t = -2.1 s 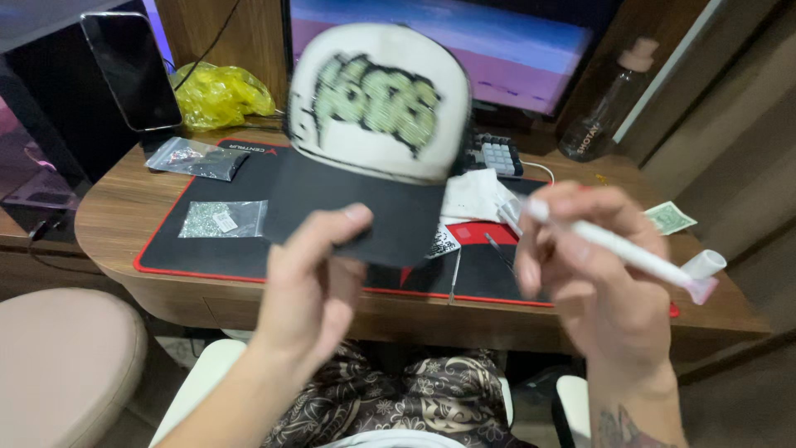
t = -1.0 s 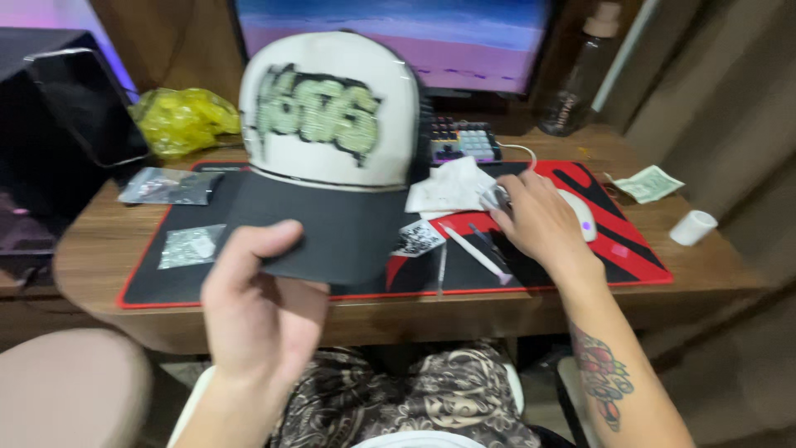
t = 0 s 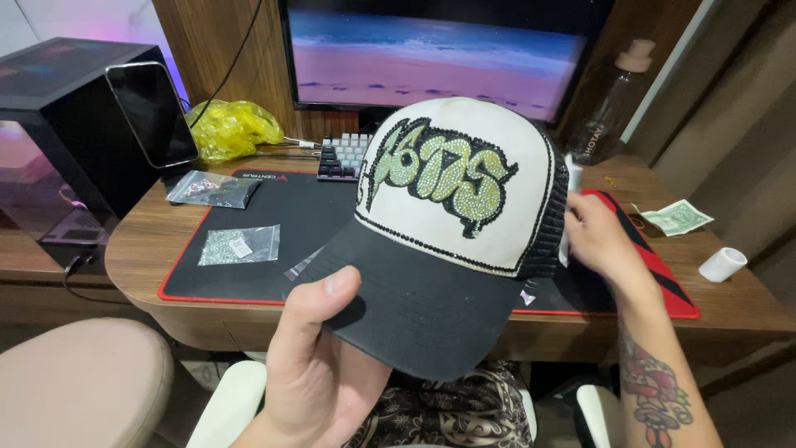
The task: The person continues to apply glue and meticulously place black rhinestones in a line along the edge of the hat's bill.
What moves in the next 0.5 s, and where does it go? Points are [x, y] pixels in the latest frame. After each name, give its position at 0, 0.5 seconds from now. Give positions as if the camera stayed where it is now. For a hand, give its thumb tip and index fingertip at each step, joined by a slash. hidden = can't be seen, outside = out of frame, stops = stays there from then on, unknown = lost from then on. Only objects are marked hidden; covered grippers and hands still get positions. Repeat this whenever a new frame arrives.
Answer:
black and white rhinestone trucker cap: [442, 230] [397, 215]
glue tube: [570, 205] [695, 160]
left hand: [342, 274]/[389, 219] [455, 319]/[427, 232]
right hand: [559, 210]/[552, 221] [694, 150]/[721, 102]

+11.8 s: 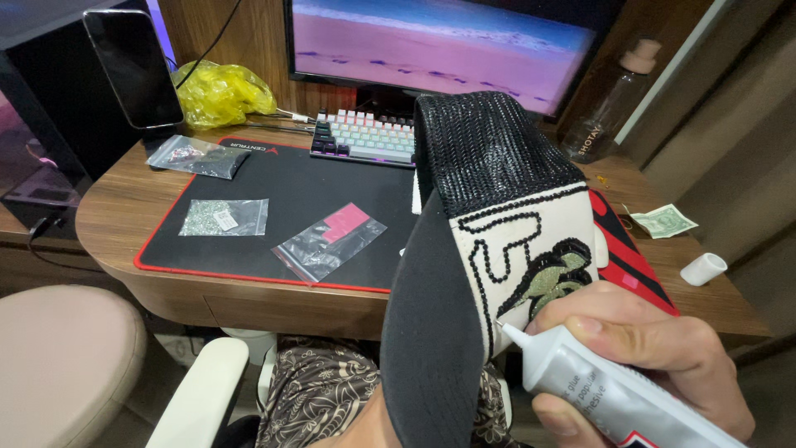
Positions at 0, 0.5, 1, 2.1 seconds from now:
black and white rhinestone trucker cap: hidden hidden [450, 231] [329, 172]
glue tube: [616, 396] [616, 393] [711, 298] [563, 177]
right hand: [541, 397]/[576, 318] [543, 390]/[588, 316] [705, 308]/[700, 267] [512, 170]/[512, 182]

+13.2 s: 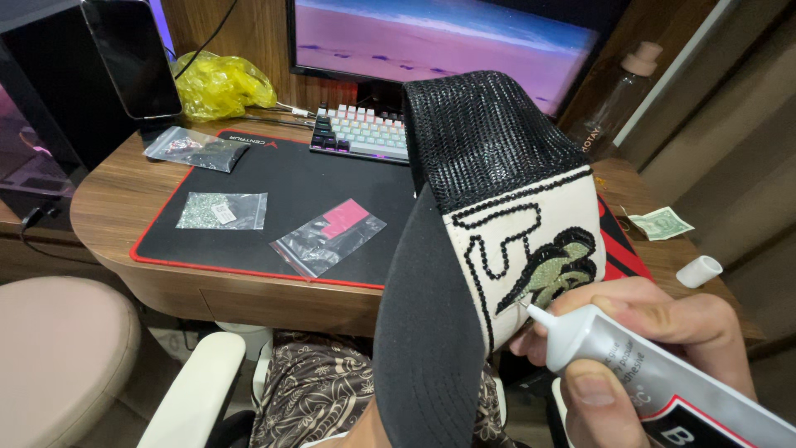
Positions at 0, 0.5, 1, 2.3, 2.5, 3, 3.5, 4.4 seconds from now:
black and white rhinestone trucker cap: hidden hidden [458, 259] [324, 174] [324, 174] [321, 169] [328, 174] [334, 177]
white rhinestone picker pen: hidden hidden hidden [486, 262] [486, 262] [492, 239] [492, 200] [471, 202]
glue tube: [653, 380] [651, 377] [693, 352] [519, 225] stops
right hand: [583, 367]/[621, 329] [585, 360]/[619, 328] [654, 343]/[647, 289] [567, 249]/[511, 210] [537, 223]/[525, 210] [489, 218]/[475, 204] [468, 204]/[460, 214] [439, 226]/[441, 231]

